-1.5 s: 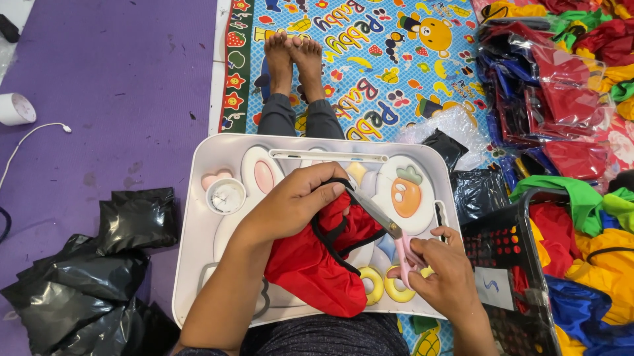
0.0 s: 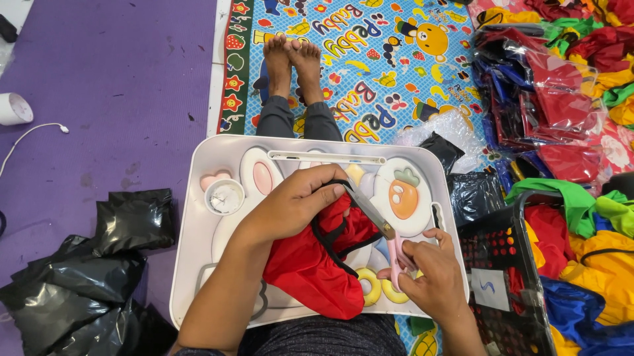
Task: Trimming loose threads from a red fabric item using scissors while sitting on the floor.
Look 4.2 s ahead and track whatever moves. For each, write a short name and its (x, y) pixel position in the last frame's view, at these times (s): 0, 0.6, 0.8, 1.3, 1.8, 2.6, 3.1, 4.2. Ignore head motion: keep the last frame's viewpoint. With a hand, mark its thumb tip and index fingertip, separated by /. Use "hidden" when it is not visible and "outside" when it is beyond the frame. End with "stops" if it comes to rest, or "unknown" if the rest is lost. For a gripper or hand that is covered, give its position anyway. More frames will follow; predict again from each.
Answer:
red fabric item with black trim: (317, 253) (318, 253) (317, 252) (317, 252) (318, 247) (322, 243) (325, 241) (332, 222)
pink-handled scissors: (390, 235) (387, 236) (386, 235) (393, 231) (404, 225) (416, 235) hidden (439, 226)
left hand: (337, 193)/(351, 190) (339, 192)/(349, 193) (338, 193)/(350, 192) (338, 192)/(348, 194) (339, 191)/(351, 187) (341, 183)/(347, 180) (352, 188)/(358, 180) (345, 166)/(338, 162)
right hand: (383, 272)/(400, 253) (371, 288)/(395, 254) (375, 279)/(394, 252) (389, 264)/(402, 249) (394, 268)/(403, 242) (424, 272)/(434, 266) (370, 201)/(377, 179) (351, 166)/(361, 164)

